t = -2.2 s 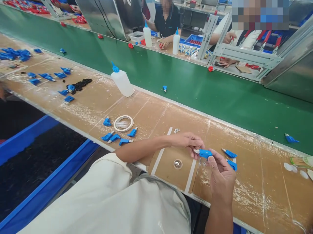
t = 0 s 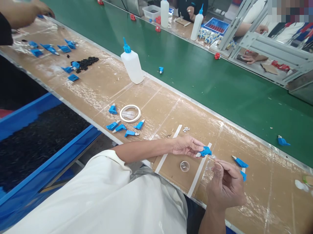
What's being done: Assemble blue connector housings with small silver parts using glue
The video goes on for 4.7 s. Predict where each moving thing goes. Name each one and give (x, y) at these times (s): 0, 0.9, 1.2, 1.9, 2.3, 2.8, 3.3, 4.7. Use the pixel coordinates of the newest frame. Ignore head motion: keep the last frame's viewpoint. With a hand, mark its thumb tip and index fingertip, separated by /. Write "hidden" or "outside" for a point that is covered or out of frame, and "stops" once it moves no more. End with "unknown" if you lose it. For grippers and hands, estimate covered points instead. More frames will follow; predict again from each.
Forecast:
blue connector housing: (205, 151) (204, 152) (195, 113) (191, 109) (191, 110) (192, 111) (195, 117) (201, 133)
thin glue applicator stick: (214, 160) (212, 158) (190, 164) (188, 165) stops
small silver part: hidden hidden hidden hidden (189, 128) (197, 130) (201, 142) (203, 139)
left hand: (206, 152)/(209, 152) (206, 153)/(207, 151) (191, 114)/(196, 112) (186, 108)/(188, 107) (187, 109)/(188, 108) (189, 109)/(191, 109) (194, 114)/(195, 116) (204, 130)/(206, 128)
right hand: (218, 163)/(215, 166) (211, 162)/(211, 164) (195, 164)/(194, 165) (190, 128)/(189, 130) (190, 128)/(189, 131) (196, 132)/(195, 134) (201, 140)/(203, 139) (204, 140)/(202, 141)

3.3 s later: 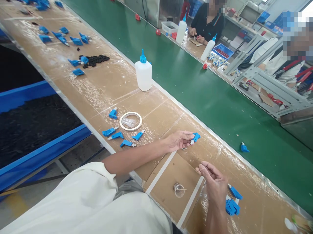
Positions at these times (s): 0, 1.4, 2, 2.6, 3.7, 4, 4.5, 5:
blue connector housing: (196, 137) (201, 157) (201, 158) (201, 162) (185, 98) stops
blue connector housing: (244, 148) (244, 148) (244, 148) (244, 148) (216, 126) (216, 124) (199, 155) (197, 159)
left hand: (197, 136)/(197, 138) (205, 158)/(206, 153) (203, 160)/(205, 153) (203, 164)/(206, 156) (216, 124)/(211, 117) (214, 128)/(213, 128) (200, 159)/(199, 156) (200, 164)/(195, 157)
right hand: (200, 165)/(201, 163) (203, 166)/(201, 165) (200, 165)/(200, 165) (201, 167)/(201, 167) (218, 183)/(212, 179) (223, 184)/(215, 181) (182, 193)/(183, 185) (185, 189)/(185, 185)

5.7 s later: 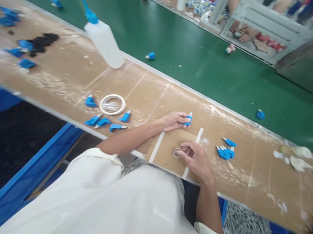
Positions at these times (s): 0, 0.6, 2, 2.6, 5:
blue connector housing: (188, 120) (188, 119) (190, 132) (190, 133) (169, 92)
blue connector housing: (261, 114) (261, 114) (261, 114) (261, 114) (215, 125)
thin glue applicator stick: (179, 151) (180, 150) (204, 137) (199, 134) (181, 151)
left hand: (191, 121)/(188, 119) (190, 120)/(188, 118) (195, 130)/(191, 133) (195, 132)/(191, 133) (171, 93)/(173, 91)
right hand: (177, 150)/(178, 148) (181, 149)/(180, 146) (212, 138)/(211, 137) (204, 137)/(203, 136) (211, 122)/(213, 124)

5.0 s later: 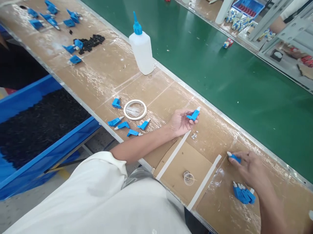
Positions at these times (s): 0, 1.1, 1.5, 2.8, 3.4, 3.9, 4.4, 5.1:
blue connector housing: (194, 115) (200, 117) (197, 121) (204, 151) (203, 151) (202, 148) (202, 150) (205, 154)
blue connector housing: (235, 157) hidden hidden (236, 166) stops
small silver part: hidden hidden (208, 135) (218, 156) (218, 155) (221, 157) (219, 158) (216, 156)
left hand: (194, 113)/(197, 113) (196, 113)/(194, 113) (196, 119)/(198, 119) (214, 147)/(211, 149) (213, 147)/(211, 150) (209, 144)/(210, 148) (210, 146)/(209, 149) (216, 153)/(212, 152)
right hand: (231, 153)/(233, 154) (198, 130)/(196, 133) (206, 139)/(204, 137) (220, 157)/(218, 155) (220, 156)/(218, 154) (223, 156)/(220, 157) (223, 159)/(219, 156) (218, 156)/(215, 156)

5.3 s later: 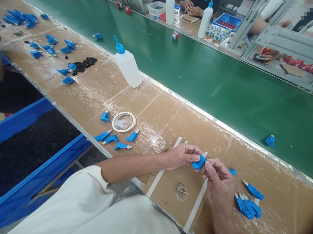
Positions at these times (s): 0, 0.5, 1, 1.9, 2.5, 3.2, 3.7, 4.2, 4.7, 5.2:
blue connector housing: (199, 162) (199, 162) (199, 165) (200, 164) (189, 93) (181, 84) stops
blue connector housing: (269, 140) (269, 140) (269, 140) (269, 140) (269, 140) (227, 136) (185, 126) (183, 125) (182, 124) (191, 134)
small silver part: hidden hidden hidden hidden hidden hidden hidden hidden (196, 149) (211, 154)
left hand: (202, 158)/(202, 158) (201, 158)/(200, 157) (204, 162)/(201, 161) (207, 166)/(200, 164) (221, 101)/(216, 95) (223, 125)/(219, 126) (193, 118)/(190, 121) (192, 119)/(189, 121) (194, 118)/(189, 121) (200, 126)/(195, 129)
right hand: (207, 162)/(205, 163) (207, 162)/(204, 163) (204, 164)/(205, 164) (205, 166)/(203, 160) (230, 200)/(218, 195) (215, 169)/(211, 166) (182, 143)/(181, 140) (202, 150)/(200, 148) (199, 149)/(195, 152) (212, 153)/(211, 153)

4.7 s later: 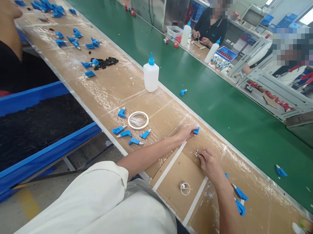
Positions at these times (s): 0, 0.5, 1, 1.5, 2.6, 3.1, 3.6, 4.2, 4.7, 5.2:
blue connector housing: (226, 175) (226, 175) (226, 175) (226, 175) (226, 175) (226, 175) (226, 175) (218, 178) (222, 183) (228, 191)
blue connector housing: (196, 131) (204, 138) (208, 150) (205, 148) (207, 154) (202, 142) stops
blue connector housing: (281, 171) (281, 171) (281, 171) (281, 171) (281, 171) (281, 171) (256, 171) (220, 170) (233, 189) (233, 189)
small silver part: (198, 153) (212, 158) (219, 166) (206, 181) (211, 170) hidden hidden hidden hidden hidden
left hand: (200, 127)/(196, 130) (207, 135)/(202, 136) (212, 147)/(207, 149) (208, 144)/(204, 146) (210, 152)/(209, 153) (203, 140)/(204, 140) (203, 138)/(203, 138) (200, 139)/(202, 140) stops
right hand: (200, 154)/(196, 156) (214, 157)/(212, 157) (222, 166)/(219, 165) (207, 180)/(207, 181) (213, 172)/(210, 173) (230, 173)/(227, 171) unknown

